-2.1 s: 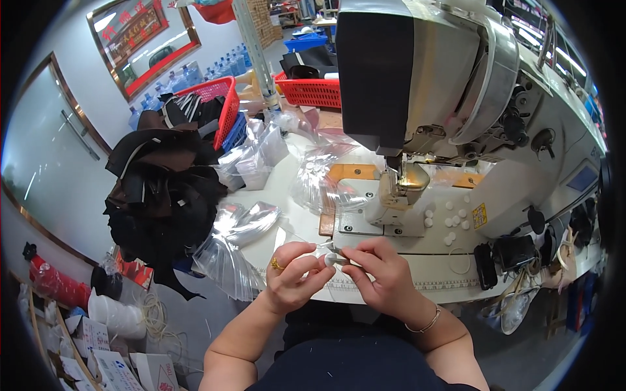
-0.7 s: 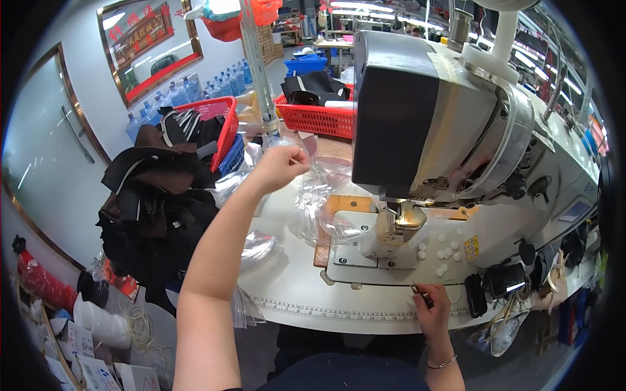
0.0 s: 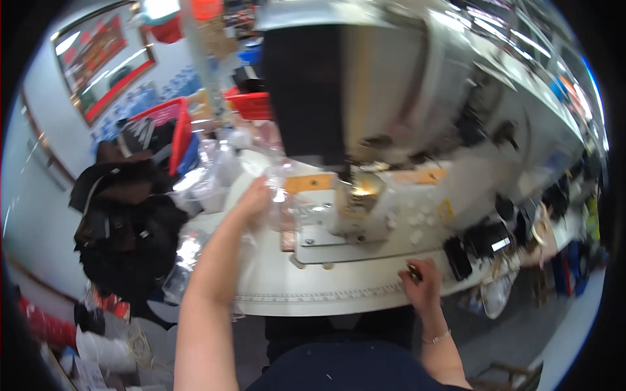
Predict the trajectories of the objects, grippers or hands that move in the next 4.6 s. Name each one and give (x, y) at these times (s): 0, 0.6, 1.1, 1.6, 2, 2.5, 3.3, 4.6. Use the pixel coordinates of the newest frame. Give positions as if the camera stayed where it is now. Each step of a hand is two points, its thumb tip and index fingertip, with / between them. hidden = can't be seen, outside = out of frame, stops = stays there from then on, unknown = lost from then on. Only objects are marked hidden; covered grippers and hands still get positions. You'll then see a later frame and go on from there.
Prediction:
metal thread snips: (414, 272) (418, 238) (436, 245) (425, 254) (426, 253) (428, 256) (391, 266) (376, 267)
small white round pad: hidden hidden (420, 241) (413, 249) (413, 253) (418, 254) hidden hidden
left hand: (269, 187)/(266, 176) (392, 286)/(390, 272) (417, 248)/(419, 237) (411, 254)/(414, 242) (410, 258)/(414, 246) (414, 253)/(417, 247) (374, 265)/(373, 263) (272, 284)/(272, 274)
right hand: (406, 273)/(411, 266) (412, 244)/(419, 242) (422, 246)/(423, 246) (415, 254)/(416, 252) (415, 257)/(415, 258) (417, 257)/(418, 258) (380, 267)/(379, 265) (363, 272)/(364, 270)

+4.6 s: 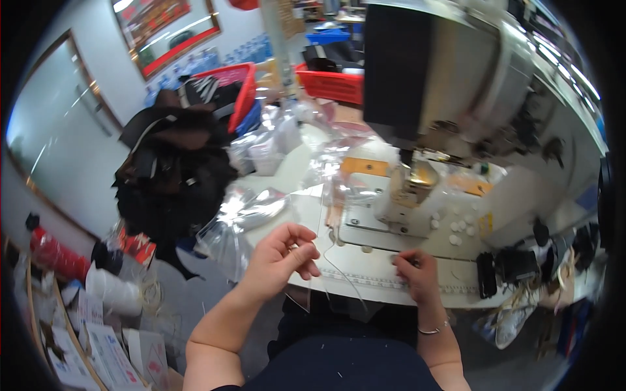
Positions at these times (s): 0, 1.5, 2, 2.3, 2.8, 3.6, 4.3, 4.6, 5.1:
metal thread snips: (409, 260) (390, 273) (391, 275) (392, 276) (389, 276) (390, 271) (392, 273) (392, 273) (394, 278)
clear plastic piece: (305, 274) (360, 286) (360, 287) (361, 288) (362, 289) (358, 286) (360, 287) (361, 287) (368, 283)
left hand: (309, 250)/(311, 240) (360, 273)/(358, 268) (359, 273)/(360, 269) (360, 275)/(361, 270) (360, 276)/(360, 270) (355, 279)/(357, 264) (357, 279)/(360, 262) (357, 278)/(359, 262) (362, 274)/(365, 267)
right hand: (395, 261)/(397, 260) (374, 278)/(368, 275) (373, 280)/(369, 277) stops

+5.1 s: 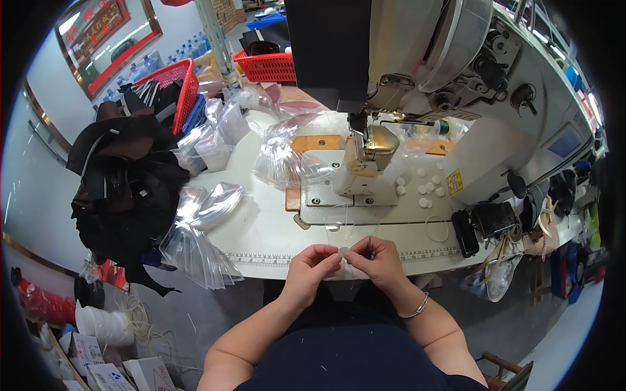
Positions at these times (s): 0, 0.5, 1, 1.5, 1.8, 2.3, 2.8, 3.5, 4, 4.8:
metal thread snips: (369, 253) (388, 225) (394, 210) (400, 194) (404, 184) (406, 181) (408, 161) (418, 166) (425, 169) (378, 198)
clear plastic piece: (343, 263) (351, 212) (366, 156) stops
small white round pad: (343, 251) (366, 204) hidden hidden hidden hidden hidden hidden hidden (370, 155)
left hand: (335, 255)/(337, 247) (335, 225)/(333, 221) (344, 152)/(345, 155) (348, 147)/(350, 148) (354, 144)/(358, 132) (360, 143)/(361, 133) (350, 146)/(353, 145) (347, 139)/(351, 143) (351, 146)/(350, 154) (356, 146)/(357, 138)
right hand: (346, 256)/(350, 258) (374, 206)/(377, 202) (398, 159)/(393, 150) (411, 161)/(408, 154) (413, 169)/(407, 158) (414, 164)/(406, 155) (406, 150)/(405, 144) (408, 143)/(409, 130) (412, 146)/(415, 151) (390, 178)/(380, 165)

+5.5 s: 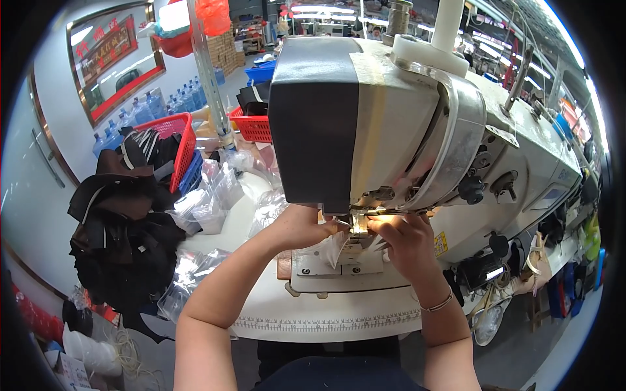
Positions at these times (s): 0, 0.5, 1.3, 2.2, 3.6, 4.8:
metal thread snips: (381, 246) (374, 264) (399, 257) (386, 260) hidden (277, 290)
clear plastic piece: (347, 236) (348, 236) (355, 237) (353, 237) (356, 234) (266, 298)
small white round pad: hidden hidden hidden (360, 230) hidden (264, 291)
left hand: (341, 227)/(343, 214) (338, 226)/(334, 230) (347, 229)/(341, 239) (338, 226)/(336, 229) (348, 229)/(342, 238) (263, 300)/(265, 288)
right hand: (384, 231)/(376, 226) (353, 261)/(356, 263) (386, 229)/(388, 239) (383, 241)/(376, 231) (378, 208)/(376, 199) (280, 297)/(279, 281)

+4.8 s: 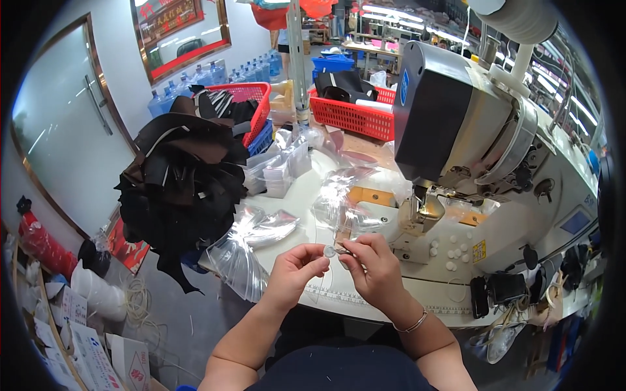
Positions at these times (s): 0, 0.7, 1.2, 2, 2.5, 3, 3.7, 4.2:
metal thread snips: (344, 251) (350, 265) (355, 274) (373, 279) (387, 277) (394, 295) (384, 302) (382, 299)
clear plastic piece: (330, 258) (344, 273) (332, 270) (350, 289) (335, 273) (347, 180) hidden hidden
small white round pad: (330, 251) (331, 261) (333, 267) hidden hidden hidden hidden hidden
left hand: (326, 260)/(328, 250) (334, 279)/(346, 272) (320, 279)/(330, 274) (333, 293)/(340, 290) (318, 258)/(318, 256) (351, 201)/(335, 185) (348, 284)/(346, 255) (357, 302)/(365, 290)
right hand: (344, 258)/(349, 242) (409, 325)/(425, 303) (348, 279)/(349, 266) (366, 280)/(367, 270) (380, 279)/(381, 271) (389, 299)/(392, 291) (383, 302)/(385, 288) (377, 304)/(381, 294)

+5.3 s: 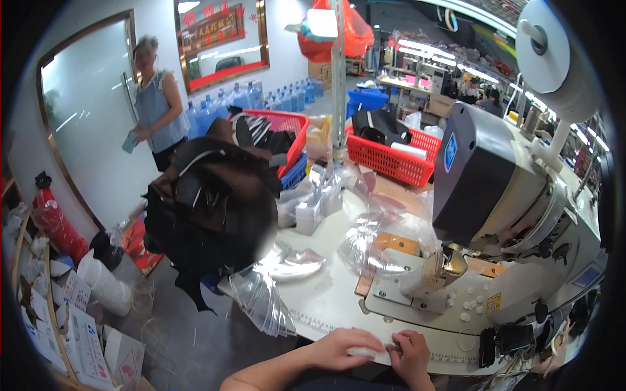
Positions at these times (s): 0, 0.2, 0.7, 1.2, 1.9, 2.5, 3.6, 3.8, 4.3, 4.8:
metal thread snips: (395, 346) (397, 345) (392, 345) (395, 346) (395, 345) (396, 345) (293, 261) (293, 261) (272, 257) (313, 258)
clear plastic piece: hidden hidden hidden hidden hidden hidden (276, 265) (276, 264) (273, 287) (297, 360)
right hand: (388, 348)/(394, 339) (391, 346)/(397, 338) (389, 347)/(394, 339) (389, 347)/(396, 339) (389, 347)/(395, 338) (389, 347)/(395, 338) (299, 262)/(288, 245) (295, 267)/(288, 261) (270, 273)/(268, 260) (306, 265)/(307, 256)

